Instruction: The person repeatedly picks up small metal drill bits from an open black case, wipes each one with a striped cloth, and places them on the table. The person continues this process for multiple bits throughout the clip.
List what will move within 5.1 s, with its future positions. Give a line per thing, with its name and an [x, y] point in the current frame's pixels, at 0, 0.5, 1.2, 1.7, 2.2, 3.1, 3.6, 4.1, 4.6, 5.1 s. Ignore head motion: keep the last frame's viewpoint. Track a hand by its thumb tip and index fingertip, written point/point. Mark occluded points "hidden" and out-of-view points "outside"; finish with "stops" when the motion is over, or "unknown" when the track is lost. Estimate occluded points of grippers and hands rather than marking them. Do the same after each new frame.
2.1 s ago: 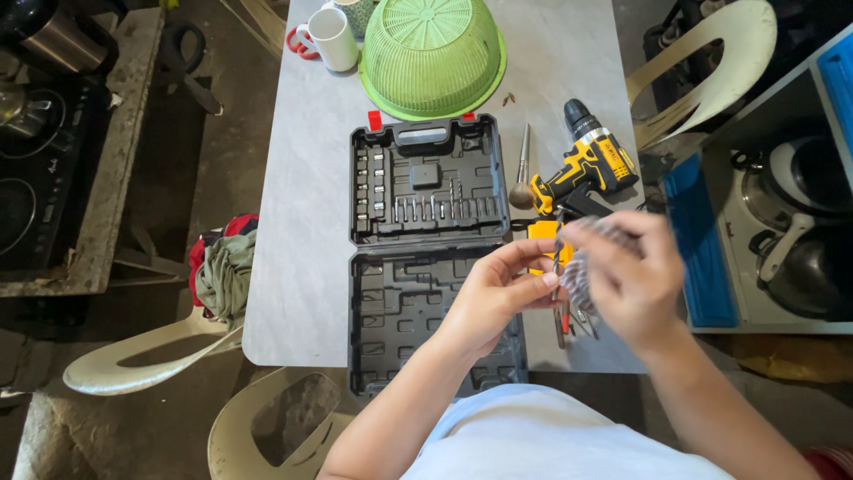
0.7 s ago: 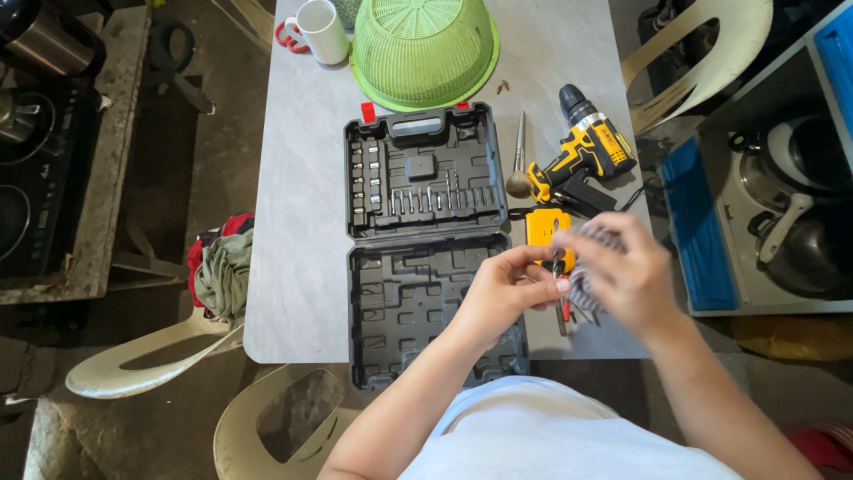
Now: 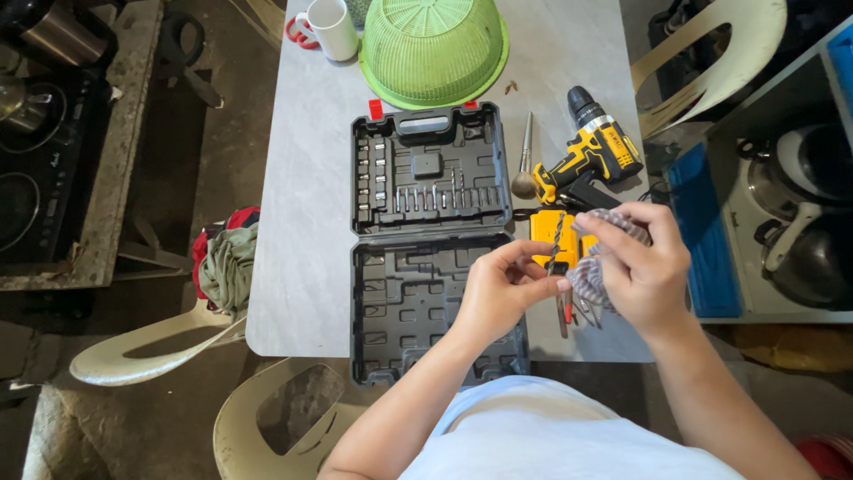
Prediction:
striped cloth: [597, 260] [590, 263] [581, 279] [585, 278] [583, 283] [579, 340] [562, 349] [583, 284] [532, 331] [506, 321]
metal twist drill bit: [556, 244] [557, 256] [560, 240] [557, 243] [548, 240] [521, 252] [499, 258] [494, 249] [491, 242] [476, 254]
left hand: [566, 286]/[554, 256] [567, 286]/[555, 257] [558, 277]/[557, 242] [552, 271]/[555, 234] [542, 259]/[550, 229] [518, 252]/[525, 240] [502, 260]/[509, 264] [489, 246]/[489, 244] [490, 247]/[494, 233] [469, 244]/[469, 240]
right hand: [604, 237]/[582, 217] [595, 249]/[566, 229] [585, 251]/[569, 232] [588, 258]/[566, 239] [581, 276]/[564, 256] [550, 277]/[537, 257] [525, 278]/[509, 290] [507, 265]/[511, 252] [514, 265]/[500, 269] [484, 266]/[485, 264]

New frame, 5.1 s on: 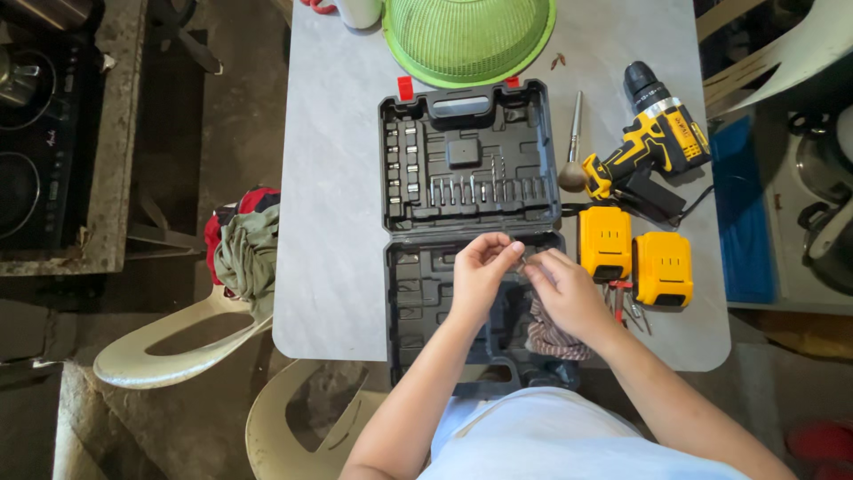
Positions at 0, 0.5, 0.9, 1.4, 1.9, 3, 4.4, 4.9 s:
striped cloth: [554, 331] [557, 339] [563, 345] [594, 300] [634, 320] [706, 384] [553, 305] [573, 288]
metal twist drill bit: [521, 256] [517, 258] [534, 242] [575, 259] [599, 273] hidden [549, 229] [546, 245]
open black tool case: [473, 233] [473, 233] [473, 233] [473, 233] [473, 233] [473, 233] [413, 236] [406, 240]
left hand: [514, 245]/[513, 240] [511, 252]/[513, 247] [526, 247]/[533, 234] [564, 242]/[561, 238] [593, 263]/[602, 251] [619, 273]/[614, 255] [501, 271]/[498, 240] [465, 221]/[455, 214]
right hand: [531, 272]/[530, 266] [538, 269]/[525, 276] [556, 265]/[543, 273] [591, 272]/[599, 257] [631, 295]/[618, 282] [692, 323]/[693, 316] [545, 243]/[556, 244] [558, 230]/[577, 222]

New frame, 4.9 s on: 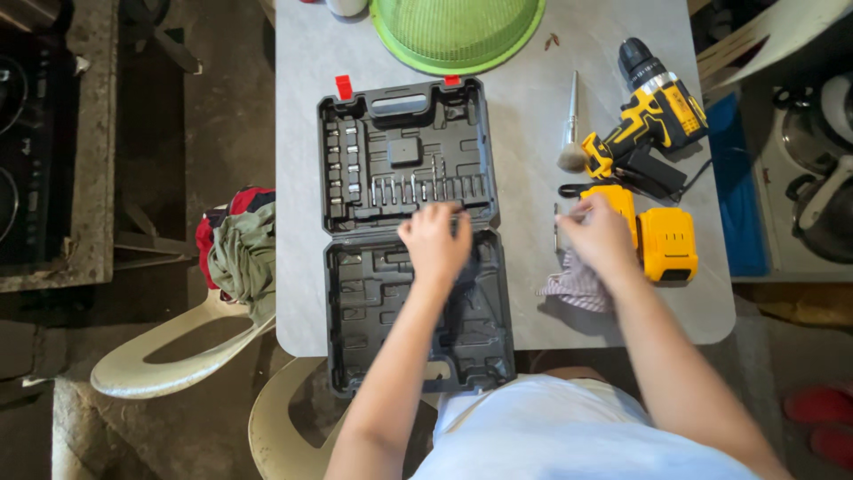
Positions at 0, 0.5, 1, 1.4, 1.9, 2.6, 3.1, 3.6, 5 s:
striped cloth: [578, 280] [627, 281] [615, 284] [588, 260] [610, 273] [629, 320] [636, 320] [656, 309] [684, 301]
dark metal twist drill bit: [435, 177] [468, 181] [512, 185] [556, 190] [559, 220] [591, 236] [607, 242] [632, 264] [653, 283]
left hand: [464, 216]/[454, 209] [440, 180]/[431, 184] [480, 173]/[482, 171] [549, 215]/[549, 188] [564, 228]/[570, 211] [587, 238]/[599, 215] [593, 244]/[606, 225] [617, 278]/[616, 222] [639, 286]/[641, 229]
right hand: [561, 221]/[581, 211] [624, 224]/[628, 209] [607, 226]/[602, 217] [586, 225]/[570, 215] [596, 279]/[575, 269] [627, 286]/[608, 279] [642, 275]/[629, 271] [657, 268]/[642, 263] [683, 272]/[672, 270]

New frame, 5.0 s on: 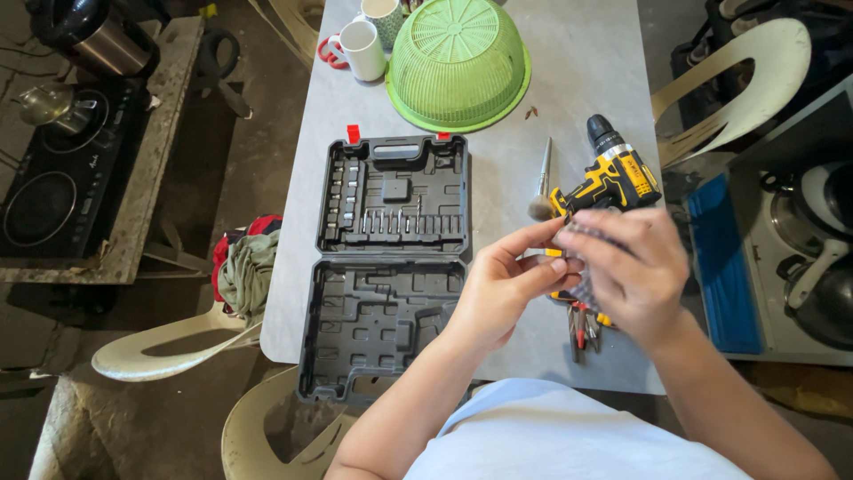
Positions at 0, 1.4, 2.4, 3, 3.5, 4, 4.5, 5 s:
striped cloth: [584, 264] [589, 270] [596, 275] [602, 266] [594, 275] [588, 278] [611, 273] [604, 285]
dark metal twist drill bit: [564, 253] [573, 241] [580, 246] [578, 242] [578, 243] [577, 253] [589, 252] [590, 255]
left hand: [560, 263]/[565, 221] [567, 262]/[569, 217] [571, 260]/[577, 217] [574, 262]/[576, 219] [572, 259]/[581, 221] [580, 272]/[579, 225] [584, 271]/[588, 231] [587, 272]/[594, 234]
right hand: [587, 246]/[568, 232] [592, 247]/[569, 236] [599, 249]/[579, 240] [612, 235]/[589, 222] [607, 244]/[583, 230] [601, 258]/[580, 249] [625, 251]/[598, 235] [616, 257]/[599, 246]

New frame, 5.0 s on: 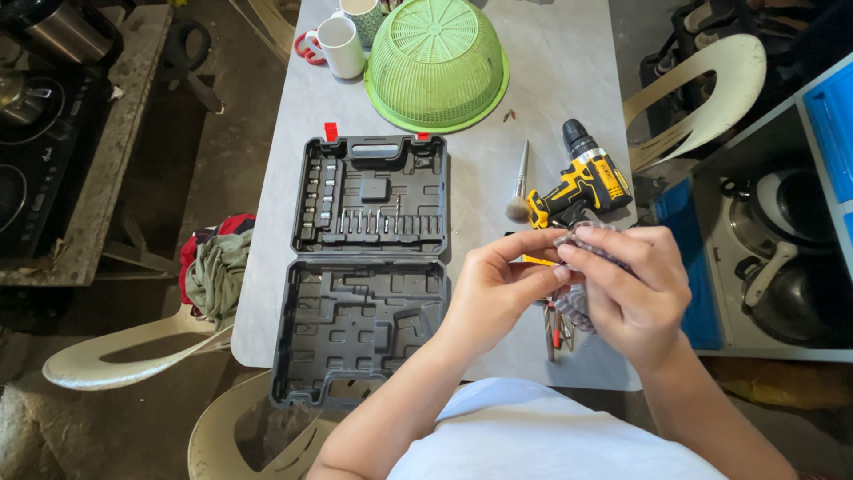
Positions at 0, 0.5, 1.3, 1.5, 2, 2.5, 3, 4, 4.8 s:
striped cloth: [578, 285] [589, 272] [569, 287] [580, 293] [560, 299] [549, 296] [541, 295] [579, 269] [595, 291]
dark metal twist drill bit: [565, 256] [568, 253] [552, 275] [549, 259] [533, 257] [517, 239] [503, 236] [536, 247] [504, 230]
left hand: [562, 273]/[569, 236] [559, 275]/[567, 242] [551, 264]/[560, 230] [541, 257]/[548, 223] [526, 240]/[546, 227] [517, 236]/[545, 224] [508, 232]/[537, 224] [541, 262]/[552, 230] [505, 244]/[500, 229]
right hand: [590, 258]/[574, 247] [602, 243]/[581, 229] [584, 270]/[563, 256] [598, 258]/[578, 242] [562, 276]/[541, 257] [550, 281]/[527, 260] [537, 296]/[513, 279] [581, 234]/[560, 215] [608, 223]/[594, 203]

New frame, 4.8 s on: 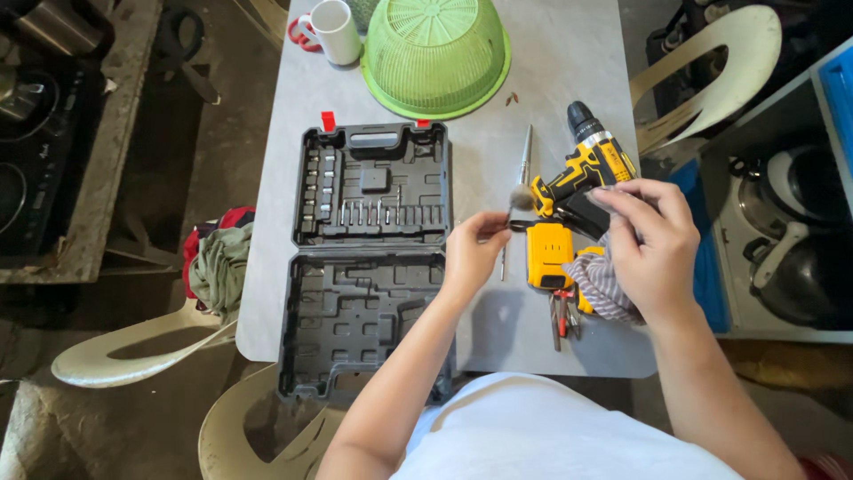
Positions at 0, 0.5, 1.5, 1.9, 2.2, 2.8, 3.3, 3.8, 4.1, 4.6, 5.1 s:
striped cloth: [602, 283] [616, 308] [566, 297] [567, 309] [574, 314] [565, 313] [541, 313] [536, 269] [536, 273] [565, 251] [579, 241]
dark metal twist drill bit: [508, 223] [495, 247] [482, 244] [482, 244] [482, 244] [482, 244] hidden hidden hidden hidden hidden
thin metal drill bit: [399, 204] [399, 204] [399, 204] [399, 204] [400, 197] [416, 192] [509, 207] [519, 228] [517, 216] [538, 239] [546, 241]
left hand: [508, 234]/[504, 218] [489, 264]/[487, 255] [409, 217]/[395, 205] [412, 202]/[401, 202] [408, 198]/[399, 199] [418, 179]/[421, 178] [513, 220]/[521, 215] [514, 230]/[521, 221] [523, 240]/[525, 213] [540, 257]/[544, 225] [545, 263]/[550, 230]
right hand: [616, 213]/[602, 193] [629, 244]/[618, 229] [572, 236]/[560, 218] [580, 249]/[569, 231] [587, 255]/[578, 237] [570, 254]/[563, 237] [531, 240]/[519, 230] [545, 232]/[531, 211] [538, 233]/[521, 212] [565, 234]/[545, 224] [594, 214]/[568, 198]

